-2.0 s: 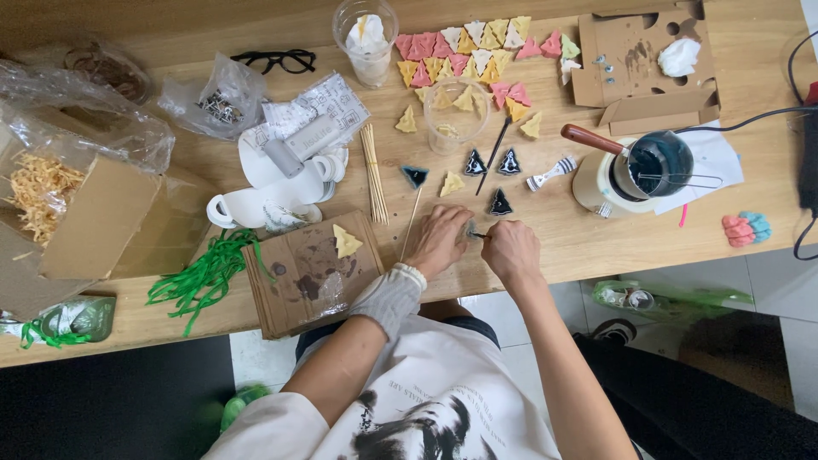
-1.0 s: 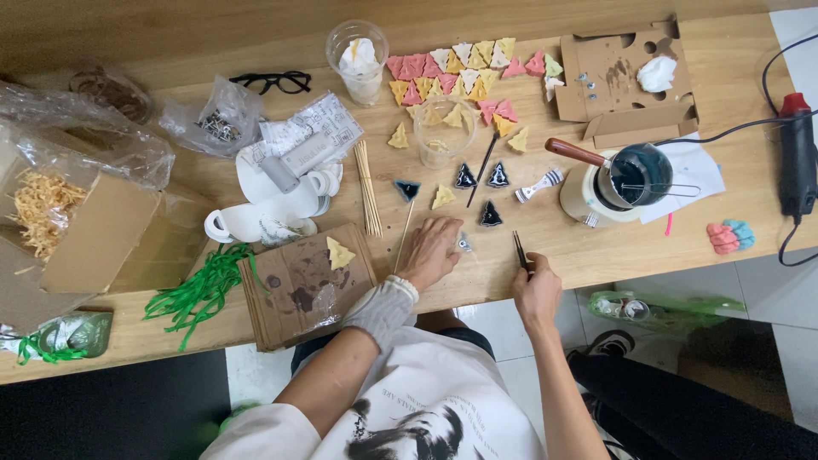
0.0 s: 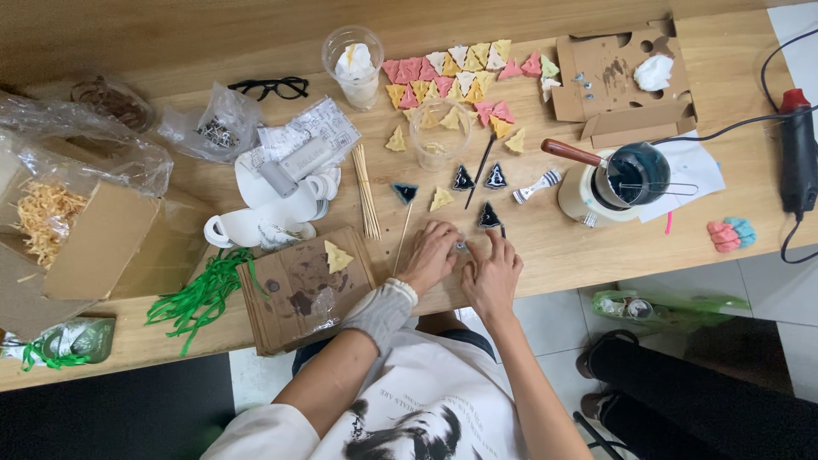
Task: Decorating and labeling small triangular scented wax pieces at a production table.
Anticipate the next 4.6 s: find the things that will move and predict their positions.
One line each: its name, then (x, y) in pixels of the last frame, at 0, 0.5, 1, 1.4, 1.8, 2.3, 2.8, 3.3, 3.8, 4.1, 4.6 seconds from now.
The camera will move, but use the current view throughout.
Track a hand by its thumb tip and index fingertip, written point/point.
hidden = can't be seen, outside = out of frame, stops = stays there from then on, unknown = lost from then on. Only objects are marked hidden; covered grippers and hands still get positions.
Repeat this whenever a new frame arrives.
metal melting pot with wooden handle: (633, 176) (633, 176) (633, 176) (634, 176) (628, 179) (560, 167) (464, 194) (461, 197) (465, 199) stops
left hand: (453, 257)/(461, 241) (457, 264)/(461, 228) (449, 251)/(441, 224) (595, 160)/(607, 123) (581, 181)/(554, 176) (507, 173)/(497, 168) (417, 208)/(411, 206) (419, 211)/(409, 208) (423, 215)/(417, 203) (425, 215)/(417, 204) (425, 218)/(420, 209)
right hand: (470, 266)/(468, 243) (505, 294)/(513, 273) (671, 225)/(679, 233) (693, 184)/(703, 192) (696, 185)/(694, 196) (628, 181)/(626, 188) (502, 213)/(500, 219) (506, 211)/(494, 219) (508, 216)/(496, 221) (509, 216)/(498, 222) (511, 223)/(500, 226)

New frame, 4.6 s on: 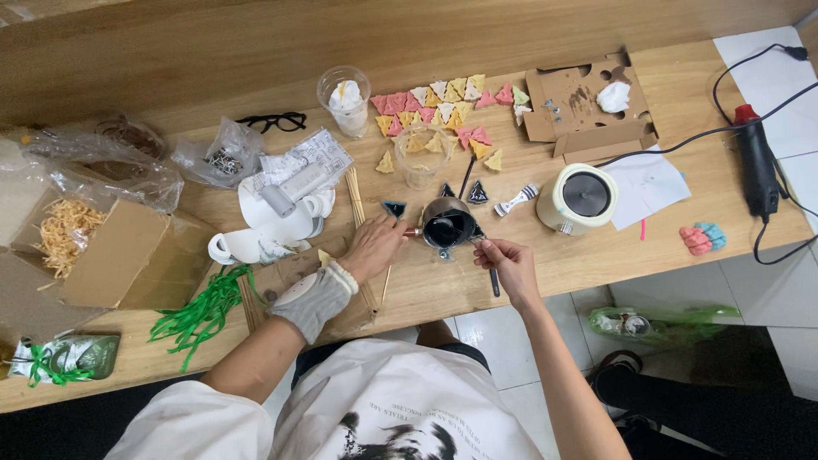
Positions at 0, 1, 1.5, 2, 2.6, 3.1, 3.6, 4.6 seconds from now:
metal melting pot with wooden handle: (447, 224) (447, 223) (449, 222) (445, 221) (445, 220) (446, 223) (447, 221) (596, 186)
left hand: (406, 240)/(401, 232) (402, 241)/(402, 233) (395, 240)/(403, 232) (398, 237)/(400, 228) (405, 233)/(400, 227) (402, 239)/(404, 229) (403, 237)/(406, 227) (545, 188)/(540, 178)
right hand: (485, 241)/(476, 245) (487, 243)/(478, 248) (486, 243)/(478, 247) (487, 239)/(478, 245) (490, 234)/(480, 239) (490, 238)/(480, 241) (490, 237)/(480, 241) (655, 191)/(640, 198)

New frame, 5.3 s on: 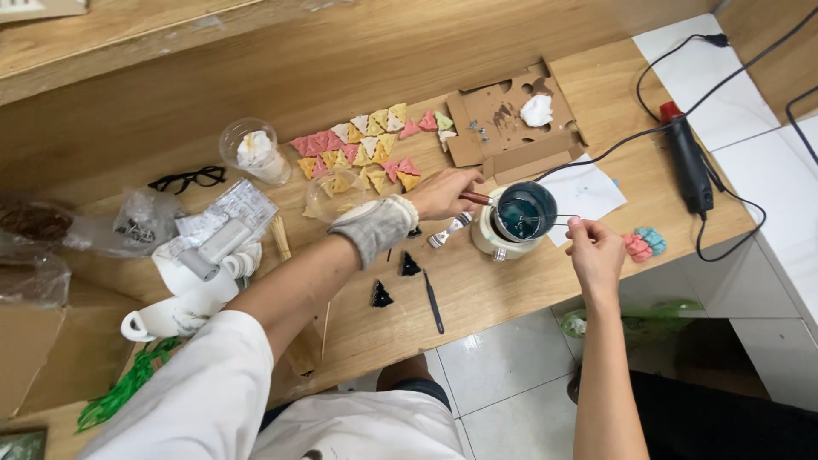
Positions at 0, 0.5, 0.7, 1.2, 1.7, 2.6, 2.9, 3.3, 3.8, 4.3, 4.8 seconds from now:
metal melting pot with wooden handle: (523, 212) (490, 216) stops
yellow tree-shaped wax piece: (222, 336) (222, 336) (222, 336) (217, 324) (194, 351) (155, 364) (162, 371) (164, 375) (178, 361) (201, 351) (264, 331)
clear plastic cup with wax scraps: (335, 195) (335, 195) (335, 195) (335, 195) (335, 195) (350, 292) (353, 304) (354, 314) stops
white striped scraper tool: (450, 230) (450, 230) (450, 230) (450, 230) (450, 230) (450, 230) (450, 230) (450, 230) (442, 227) (422, 228) (373, 278)
left hand: (474, 209)/(479, 182) (361, 309)/(355, 298) (202, 351)/(204, 352) (156, 371)/(158, 360) (164, 326)/(217, 309) (118, 346)/(176, 324) (123, 348)/(184, 329) (128, 351)/(187, 333) (152, 340)/(201, 315) (187, 333)/(225, 309) (263, 308)/(289, 294)
right hand: (572, 217)/(568, 226) (578, 256)/(570, 262) (480, 268)/(467, 291) (226, 342)/(241, 304) (224, 341)/(232, 268) (313, 346)/(335, 267) (314, 352)/(337, 292) (398, 273)/(408, 257) (431, 242)/(434, 228) (422, 243)/(432, 238) (385, 274)/(386, 288)

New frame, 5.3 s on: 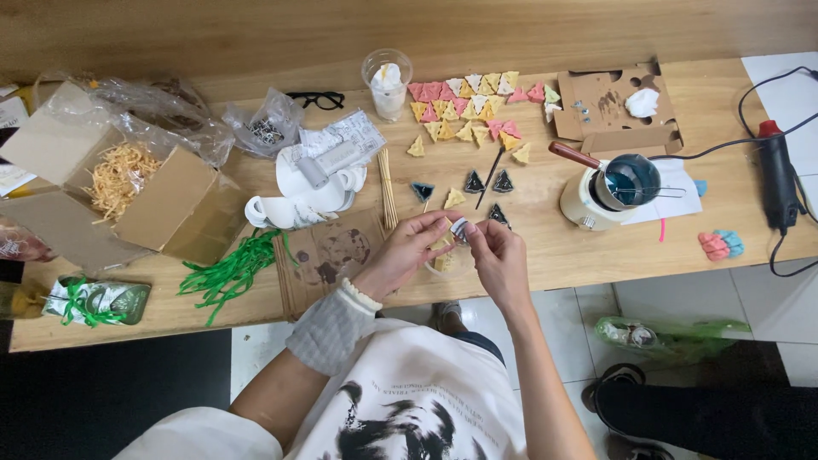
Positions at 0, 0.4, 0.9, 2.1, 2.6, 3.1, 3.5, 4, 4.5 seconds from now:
white striped scraper tool: (461, 230) (461, 233) (462, 241) (468, 235) (472, 240) (461, 246) (465, 242) (468, 239) (455, 257)
right hand: (468, 225)/(464, 242) (466, 231)/(465, 249) (464, 241)/(463, 259) (473, 227)/(470, 243) (477, 241)/(479, 254) (469, 237)/(462, 258) (473, 236)/(464, 256) (478, 233)/(469, 253) (458, 249)/(455, 268)

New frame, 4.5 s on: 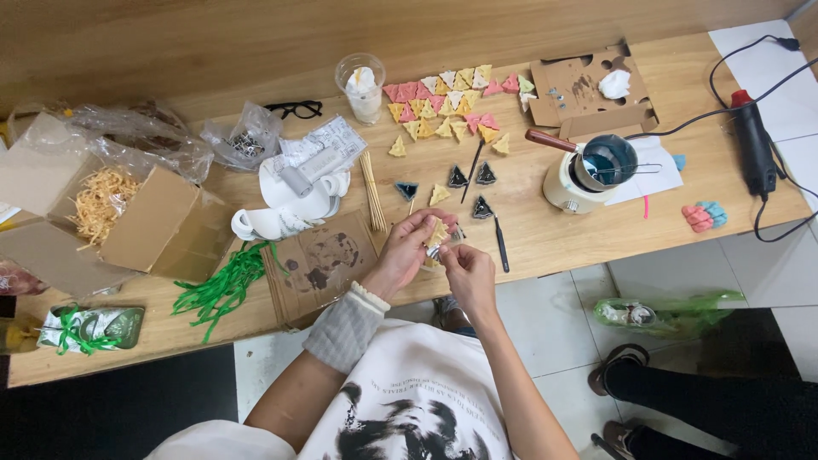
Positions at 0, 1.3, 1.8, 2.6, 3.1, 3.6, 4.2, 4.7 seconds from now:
white striped scraper tool: (437, 253) (451, 242) (448, 239) (449, 236) (454, 232) (452, 231) (451, 230) (445, 239)
right hand: (442, 246)/(441, 265) (451, 247)/(454, 244) (449, 241)/(444, 247) (452, 238)/(447, 248) (456, 236)/(451, 246) (457, 232)/(452, 240) (453, 234)/(448, 243) (446, 241)/(440, 250)

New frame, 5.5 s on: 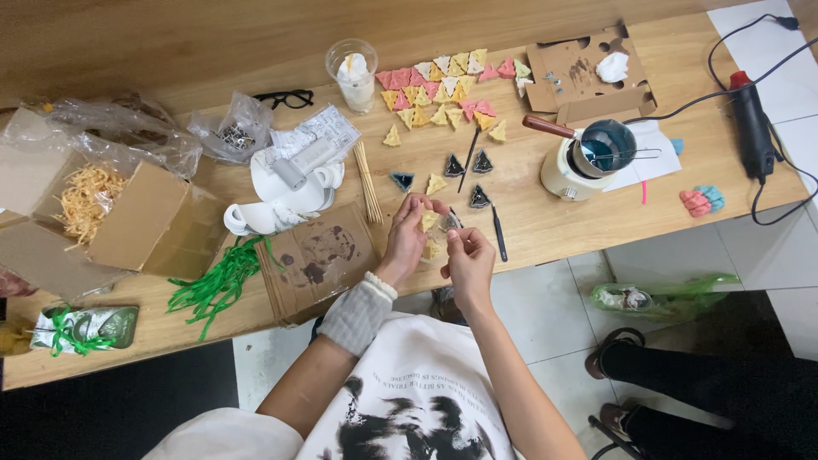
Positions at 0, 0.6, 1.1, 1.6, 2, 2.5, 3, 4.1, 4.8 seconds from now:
yellow tree-shaped wax piece: (428, 220) (435, 222) (435, 223) (435, 221) (435, 219) (432, 220) (425, 218) (417, 210) (416, 208)
white striped scraper tool: (447, 226) (461, 242) (464, 240) (468, 238) (479, 229) (480, 250) (526, 227) (534, 212) (534, 212)
left hand: (415, 200)/(427, 208) (428, 203)/(440, 216) (432, 204)/(442, 219) (436, 204)/(443, 219) (430, 201)/(441, 217) (425, 198)/(439, 212) (412, 199)/(427, 206) (400, 187)/(416, 196) (399, 186)/(415, 194)
right hand: (451, 231)/(446, 240) (466, 247)/(460, 231) (470, 241)/(462, 228) (477, 238)/(461, 227) (486, 238)/(470, 226) (476, 237)/(458, 246) (526, 231)/(535, 218) unknown

